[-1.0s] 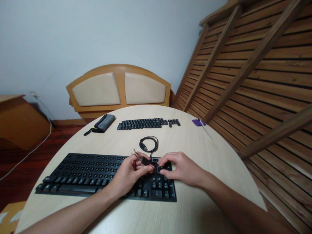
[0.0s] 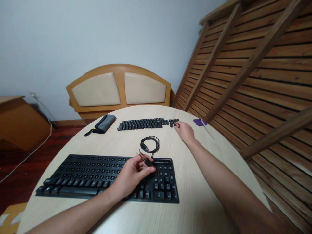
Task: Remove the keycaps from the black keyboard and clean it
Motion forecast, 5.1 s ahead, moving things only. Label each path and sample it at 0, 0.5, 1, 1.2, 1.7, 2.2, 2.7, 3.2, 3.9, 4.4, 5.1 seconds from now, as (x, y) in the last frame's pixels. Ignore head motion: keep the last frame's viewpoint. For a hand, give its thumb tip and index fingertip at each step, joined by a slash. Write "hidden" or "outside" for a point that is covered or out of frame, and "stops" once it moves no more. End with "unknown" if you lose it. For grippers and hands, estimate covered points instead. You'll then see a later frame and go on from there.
wire keycap puller: (149, 162) (149, 163) (150, 165) (151, 168) (154, 171) (153, 170) (153, 171) (153, 170) (148, 161) (149, 163) (150, 164)
small black keycap: hidden hidden hidden hidden hidden hidden (162, 181) (162, 180) (168, 162) (178, 136) (178, 125)
left hand: (156, 169)/(153, 163) (155, 168)/(153, 162) (158, 172)/(155, 165) (159, 174)/(156, 168) (161, 179)/(157, 173) (161, 179)/(157, 171) (160, 177)/(157, 170) (160, 176)/(155, 170) (157, 166)/(151, 161) (158, 169)/(152, 163) (158, 169)/(153, 164)
right hand: (176, 127)/(175, 125) (177, 130)/(177, 123) (176, 215)/(160, 157) (170, 208)/(157, 159) (166, 200)/(158, 173) (165, 186)/(161, 179) (164, 184)/(161, 180) (163, 183)/(162, 182) (168, 165)/(167, 163) (181, 137)/(179, 136) (179, 126)/(178, 125)

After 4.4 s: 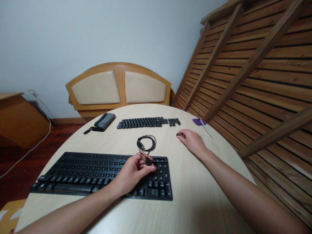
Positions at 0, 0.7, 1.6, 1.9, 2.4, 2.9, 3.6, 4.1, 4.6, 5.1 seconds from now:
black keyboard: (103, 174) (103, 174) (103, 175) (106, 175) (150, 169) (178, 161) (179, 163) (181, 161) stops
wire keycap puller: (148, 161) (148, 162) (141, 154) (136, 150) (132, 146) (126, 138) (123, 147) (125, 146) (120, 150) (121, 150)
small black keycap: (177, 135) (177, 125) (178, 124) (178, 124) (178, 124) (178, 124) hidden hidden hidden hidden
left hand: (156, 167)/(151, 161) (157, 167)/(152, 162) (148, 157)/(144, 152) (143, 153)/(138, 148) (138, 150)/(135, 145) (133, 142)/(132, 138) (127, 154)/(128, 152) (128, 151)/(125, 153) (122, 155)/(119, 156) (126, 152)/(118, 163)
right hand: (180, 136)/(178, 135) (178, 126)/(178, 124) (153, 158)/(150, 156) (153, 165)/(149, 159) (187, 159)/(181, 153) (205, 148)/(198, 144) (136, 183)/(133, 158) (126, 155)/(125, 151) (124, 171)/(123, 156) (124, 171)/(126, 162)

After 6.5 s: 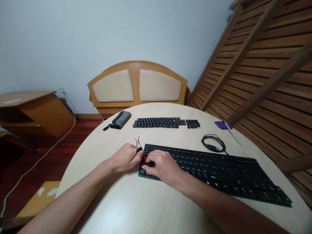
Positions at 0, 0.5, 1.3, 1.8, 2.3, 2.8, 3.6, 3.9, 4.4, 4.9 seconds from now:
wire keycap puller: (139, 150) (130, 138) (126, 137) (127, 137) (129, 139) (145, 148) (148, 153) (148, 152) (147, 150) (142, 145)
wide black Shift keycap: (148, 164) (149, 156) (136, 129) stops
left hand: (142, 152)/(139, 162) (136, 138)/(135, 152) (130, 139)/(128, 150) (131, 139)/(129, 150) (133, 141)/(131, 152) (148, 149)/(143, 159) (151, 154)/(146, 162) (151, 155)/(148, 164) (151, 150)/(148, 166) (148, 147)/(144, 162)
right hand: (143, 167)/(144, 165) (145, 157)/(145, 157) (138, 130)/(137, 130) (136, 128)/(135, 128) (136, 130)/(135, 126) (157, 163)/(155, 160) (155, 169)/(154, 166) (155, 169)/(154, 166) (155, 169)/(153, 166) (156, 163)/(153, 160)

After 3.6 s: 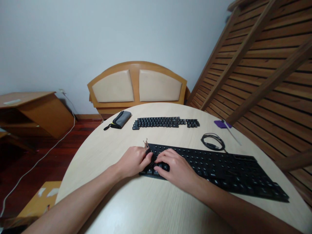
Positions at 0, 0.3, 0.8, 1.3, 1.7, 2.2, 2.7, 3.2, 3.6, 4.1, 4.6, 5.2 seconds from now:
wire keycap puller: (148, 151) (148, 151) (148, 148) (143, 144) (140, 145) (140, 145) (140, 145) (140, 144) (150, 150) (151, 152) (151, 155) (154, 157)
small black keycap: hidden hidden (154, 163) (155, 159) (151, 136) (141, 128) stops
left hand: (151, 153)/(146, 161) (152, 154)/(149, 162) (152, 149)/(149, 165) (148, 145)/(145, 161) (145, 147)/(144, 160) (145, 147)/(145, 160) (145, 147)/(145, 160) (145, 145)/(145, 158) (153, 151)/(149, 160) (155, 154)/(150, 166) (156, 155)/(151, 167) (157, 158)/(152, 166)
right hand: (156, 168)/(155, 164) (155, 168)/(154, 165) (156, 167)/(154, 165) (156, 162)/(154, 159) (152, 137)/(151, 136) (143, 129)/(143, 128) (142, 128)/(142, 127) (147, 133)/(147, 128) (164, 167)/(162, 162) (163, 172)/(161, 164) (165, 170)/(161, 164) (163, 168)/(158, 164)

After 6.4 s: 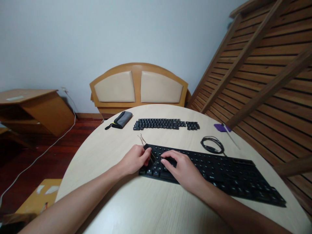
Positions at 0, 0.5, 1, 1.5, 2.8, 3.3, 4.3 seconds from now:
wire keycap puller: (146, 148) (146, 150) (145, 150) (146, 150) (154, 155) (155, 159) (150, 151)
small black keycap: (162, 158) (153, 133) (146, 128) stops
left hand: (153, 148)/(147, 165) (152, 152)/(146, 167) (152, 154)/(143, 167) (152, 153)/(142, 165) (158, 158)/(153, 168) (160, 161)/(154, 170) (156, 151)/(151, 170)
right hand: (163, 160)/(161, 159) (153, 134)/(152, 133) (146, 129)/(147, 128) (146, 129)/(146, 128) (166, 174)/(163, 166) (165, 173)/(162, 168) (165, 168)/(162, 166)

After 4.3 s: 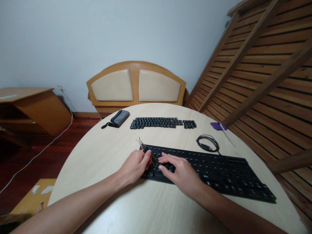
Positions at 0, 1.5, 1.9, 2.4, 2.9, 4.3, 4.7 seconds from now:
wire keycap puller: (146, 150) (145, 149) (145, 149) (145, 149) (144, 149) (149, 156) (151, 160)
small black keycap: (159, 164) (146, 127) stops
left hand: (152, 150)/(147, 169) (150, 151)/(143, 167) (150, 151)/(144, 167) (151, 151)/(144, 168) (151, 151)/(144, 168) (154, 158)/(149, 167) (155, 162)/(149, 169)
right hand: (161, 166)/(158, 165) (146, 128)/(146, 127) (145, 129)/(144, 125) (145, 129)/(143, 127) (146, 129)/(145, 127) (163, 187)/(158, 167) (163, 187)/(159, 167)

